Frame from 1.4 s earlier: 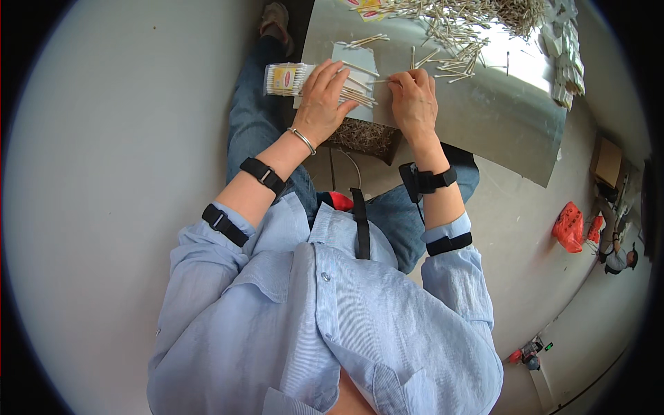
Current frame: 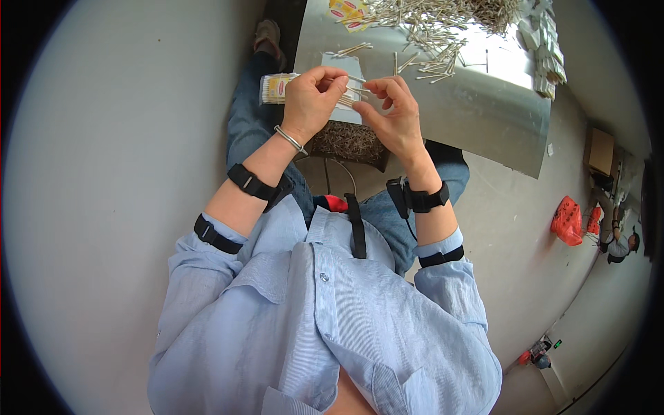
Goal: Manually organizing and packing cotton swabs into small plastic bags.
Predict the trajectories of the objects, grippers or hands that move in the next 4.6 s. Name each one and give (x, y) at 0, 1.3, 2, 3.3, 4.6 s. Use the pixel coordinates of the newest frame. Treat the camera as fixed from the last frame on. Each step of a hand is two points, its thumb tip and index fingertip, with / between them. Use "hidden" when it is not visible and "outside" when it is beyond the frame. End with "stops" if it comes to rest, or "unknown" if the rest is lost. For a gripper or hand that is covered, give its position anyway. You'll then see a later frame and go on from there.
cotton swab: (356, 88) (362, 99) (362, 112) hidden hidden
left hand: (346, 80)/(344, 78) (358, 105)/(364, 110) (370, 107)/(366, 106) (340, 109)/(329, 78) (353, 91)/(365, 96)
right hand: (361, 101)/(368, 91) (372, 114)/(371, 110) (358, 127)/(361, 126) (360, 94)/(362, 90) (364, 114)/(354, 123)

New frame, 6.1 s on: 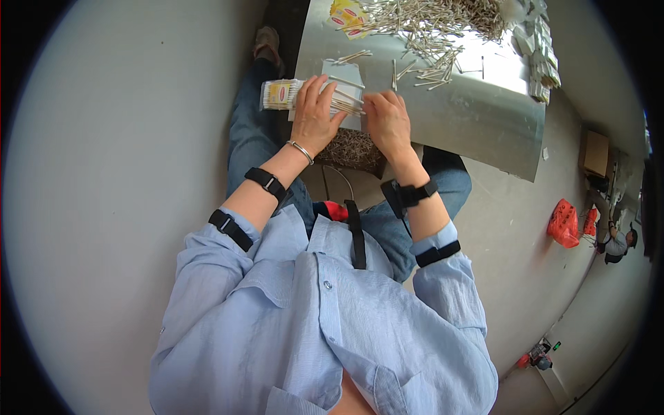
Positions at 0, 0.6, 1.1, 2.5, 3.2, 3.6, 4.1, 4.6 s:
small bunch of cotton swabs: (353, 57) (351, 59) (347, 91) hidden hidden hidden hidden hidden
cotton swab: hidden hidden hidden (355, 102) (376, 128) (387, 116) (348, 101) hidden
left hand: (341, 114)/(335, 85) (348, 117)/(341, 94) (346, 111)/(339, 93) (355, 89)/(352, 93) (360, 105)/(362, 117) (367, 138)/(366, 143) (343, 118)/(335, 104) (348, 116)/(343, 84)
right hand: (366, 108)/(365, 103) (362, 66)/(359, 56) (353, 94)/(356, 92) (359, 106)/(366, 105) (382, 129)/(367, 144) (395, 118)/(382, 133) (362, 105)/(364, 104) (355, 88)/(361, 86)

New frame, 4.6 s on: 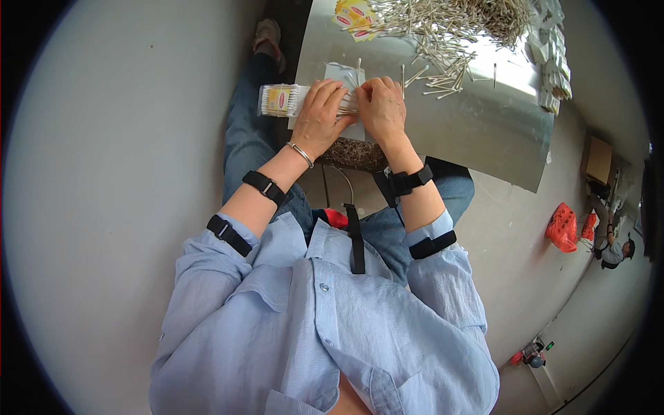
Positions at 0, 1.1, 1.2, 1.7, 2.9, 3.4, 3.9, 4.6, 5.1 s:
cotton swab: hidden hidden hidden hidden hidden hidden hidden (358, 101) (354, 135)
left hand: (350, 121)/(346, 89) (350, 119)/(347, 98) (352, 118)/(349, 97) (349, 118)/(348, 93) (351, 119)/(347, 98) (353, 119)/(330, 75) (346, 114)/(331, 77) (347, 89)/(345, 78) (352, 122)/(342, 128)
right hand: (358, 91)/(365, 89) (378, 135)/(383, 134) (392, 104)/(401, 102) (370, 96)/(369, 93) (376, 91)/(377, 91) (380, 99)/(379, 91) (367, 101)/(369, 96) (368, 107)/(368, 111) (360, 142)/(356, 156)

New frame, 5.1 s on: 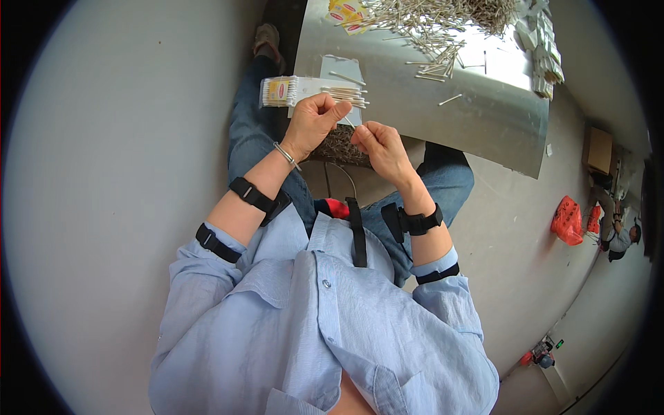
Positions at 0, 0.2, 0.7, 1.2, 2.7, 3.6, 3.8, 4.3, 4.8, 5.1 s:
cotton swab: (351, 122) (365, 109) (355, 104) (359, 87) hidden hidden hidden hidden hidden hidden
cotton swab: hidden hidden hidden (429, 77) (429, 77) (407, 75) (360, 74) (346, 81) hidden hidden
left hand: (348, 108)/(339, 116) (352, 119)/(343, 114) (341, 86)/(349, 83) (339, 112)/(335, 113) (324, 98)/(325, 71) (338, 104)/(336, 86) (339, 105)/(337, 87) (326, 100)/(318, 69) (320, 94)/(318, 69) (315, 86)/(314, 67)
right hand: (357, 129)/(354, 143) (370, 111)/(361, 128) (370, 103)/(354, 118) (369, 97)/(369, 100) (327, 126)/(334, 91) (409, 82)/(410, 79) (365, 82)/(364, 80) (388, 91)/(388, 73) (348, 108)/(353, 79) (339, 110)/(354, 74)

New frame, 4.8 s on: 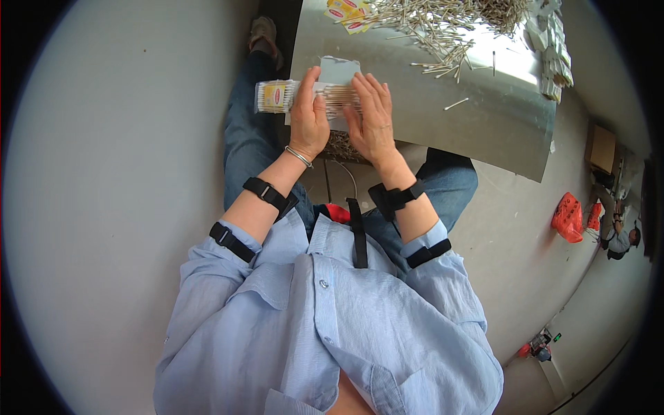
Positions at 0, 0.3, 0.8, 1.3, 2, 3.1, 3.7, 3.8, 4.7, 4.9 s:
left hand: (320, 96)/(317, 69) (314, 90)/(313, 67) (317, 83)/(315, 60) (324, 82)/(324, 58) (321, 80)/(325, 57) (310, 83)/(320, 61) (316, 85)/(324, 61) stops
right hand: (350, 110)/(355, 80) (340, 112)/(356, 74) (370, 94)/(381, 72) (354, 94)/(368, 68) (365, 87)/(370, 66) (320, 120)/(335, 81) (348, 98)/(359, 66) (346, 95)/(356, 65) (323, 128)/(340, 88) (324, 126)/(341, 85)

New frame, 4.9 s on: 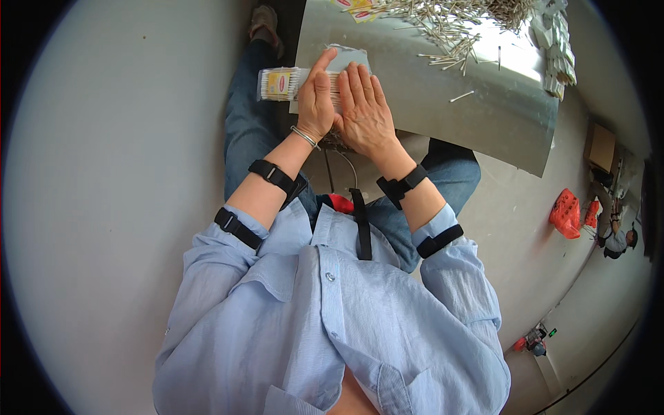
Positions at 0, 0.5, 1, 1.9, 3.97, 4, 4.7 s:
left hand: (322, 73)/(332, 52) (326, 72)/(328, 49) (318, 90)/(336, 53) (315, 66)/(322, 47) stops

